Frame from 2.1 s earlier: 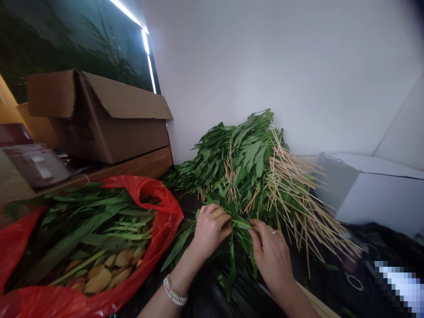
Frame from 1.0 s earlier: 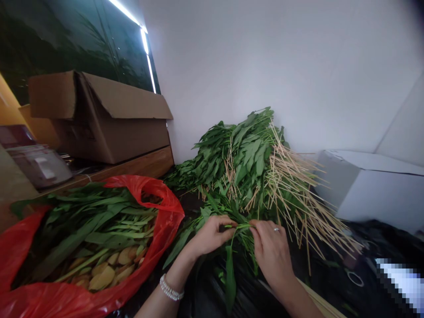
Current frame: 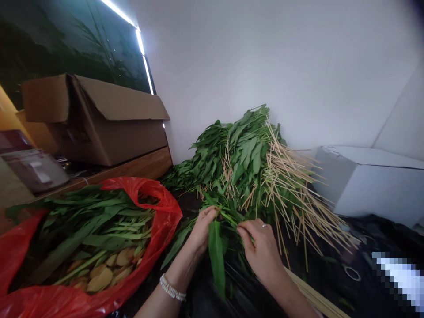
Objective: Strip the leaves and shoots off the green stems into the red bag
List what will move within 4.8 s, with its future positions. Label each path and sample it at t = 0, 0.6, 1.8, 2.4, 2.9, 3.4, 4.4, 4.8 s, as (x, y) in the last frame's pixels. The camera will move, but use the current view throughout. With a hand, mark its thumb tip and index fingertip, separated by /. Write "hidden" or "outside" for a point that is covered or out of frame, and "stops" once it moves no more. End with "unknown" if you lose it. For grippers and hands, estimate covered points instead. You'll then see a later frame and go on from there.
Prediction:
leafy green stem: (227, 219) (225, 220) (233, 226) (231, 225) (230, 224) (231, 230) (226, 230) (229, 231)
left hand: (220, 212)/(220, 217) (218, 209)/(218, 217) (228, 225)/(232, 221) (221, 223)/(227, 224) (198, 199)/(201, 204) (225, 220)/(228, 223) (192, 199)/(197, 204) (226, 224)/(230, 225)

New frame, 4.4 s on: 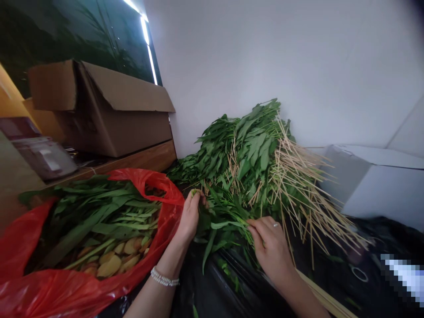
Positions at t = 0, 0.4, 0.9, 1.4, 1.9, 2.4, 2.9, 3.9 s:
leafy green stem: (233, 224) (236, 226) (237, 230) (230, 231) (191, 225) (183, 225) (171, 214) hidden
leafy green stem: hidden hidden hidden hidden hidden (229, 232) (274, 184) (233, 206)
left hand: (199, 192)/(203, 197) (233, 218)/(237, 220) (240, 231)/(240, 236) (239, 225)/(238, 234) (188, 194)/(189, 192) (183, 192)/(180, 192) (174, 190)/(179, 192) (180, 193)/(185, 190)
right hand: (252, 227)/(246, 226) (248, 231)/(242, 233) (248, 232)/(244, 240) (246, 230)/(240, 236) (226, 284)/(216, 282) (237, 240)/(245, 251) (275, 214)/(267, 226) (252, 221)/(249, 227)

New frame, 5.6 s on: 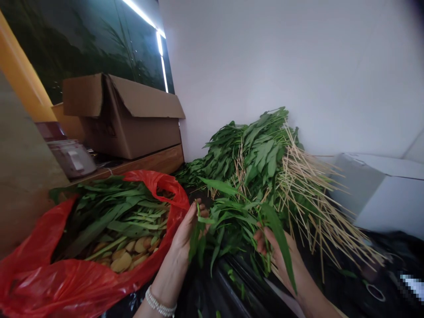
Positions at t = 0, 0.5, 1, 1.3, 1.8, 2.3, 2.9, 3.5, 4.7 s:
leafy green stem: (248, 215) (245, 217) (233, 225) (242, 224) (247, 225) (247, 226) (240, 224) stops
right hand: (263, 227)/(258, 228) (257, 232)/(250, 236) (255, 234)/(250, 229) (262, 230)/(258, 225) (269, 238)/(253, 239) (265, 238)/(258, 231) (251, 235)/(246, 237) (256, 236)/(250, 234) (257, 237)/(251, 235)

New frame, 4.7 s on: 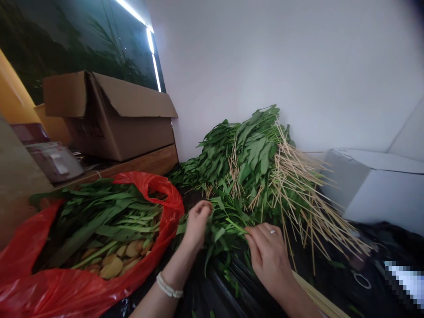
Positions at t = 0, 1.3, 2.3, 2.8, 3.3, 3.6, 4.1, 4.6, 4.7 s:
leafy green stem: (232, 224) (234, 227) (232, 231) (235, 232) (235, 231) (237, 231) (230, 229) (202, 234) (206, 236)
left hand: (210, 207)/(211, 210) (220, 221)/(225, 223) (231, 227)/(230, 221) (231, 233)/(234, 231) (222, 229)/(225, 232) (226, 234)/(227, 233) (224, 222)/(221, 231) (200, 198)/(200, 208) (211, 205)/(210, 213)
right hand: (250, 236)/(244, 233) (250, 233)/(242, 234) (247, 235)/(241, 234) (249, 233)/(243, 233) (248, 235)/(245, 240) (251, 233)/(247, 239) (244, 238)/(242, 247) (247, 233)/(249, 248) (246, 234)/(251, 250)

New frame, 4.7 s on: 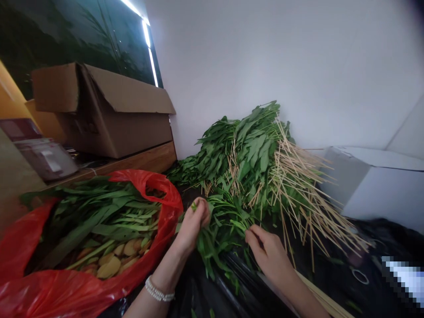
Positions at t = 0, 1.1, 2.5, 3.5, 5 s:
leafy green stem: (205, 234) (229, 246) (204, 245) (186, 236) hidden
leafy green stem: hidden hidden (236, 214) (253, 201) (240, 219)
left hand: (211, 203)/(209, 211) (240, 242)/(240, 241) (205, 205)/(208, 209) (181, 199)/(181, 198) (227, 226)/(233, 216)
right hand: (246, 232)/(252, 247) (242, 235)/(247, 254) (253, 228)/(251, 227) (258, 219)/(259, 229) (260, 228)/(252, 222)

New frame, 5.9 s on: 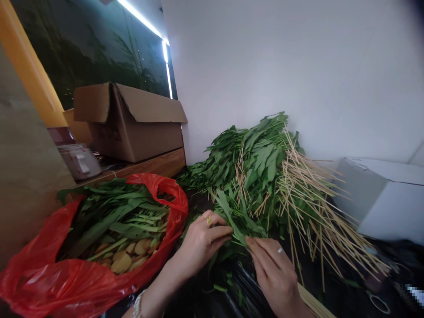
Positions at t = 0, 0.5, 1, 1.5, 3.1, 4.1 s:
leafy green stem: (237, 231) (236, 233) (236, 232) (242, 223) (244, 228) (237, 236)
left hand: (230, 237)/(237, 233) (230, 239)/(225, 242) (226, 229)/(228, 231) (199, 200)/(199, 199) unknown
right hand: (255, 250)/(245, 239) (256, 253)/(242, 240) (252, 249)/(241, 238) (259, 243)/(252, 233) (253, 237)/(253, 240) (247, 244)/(245, 252)

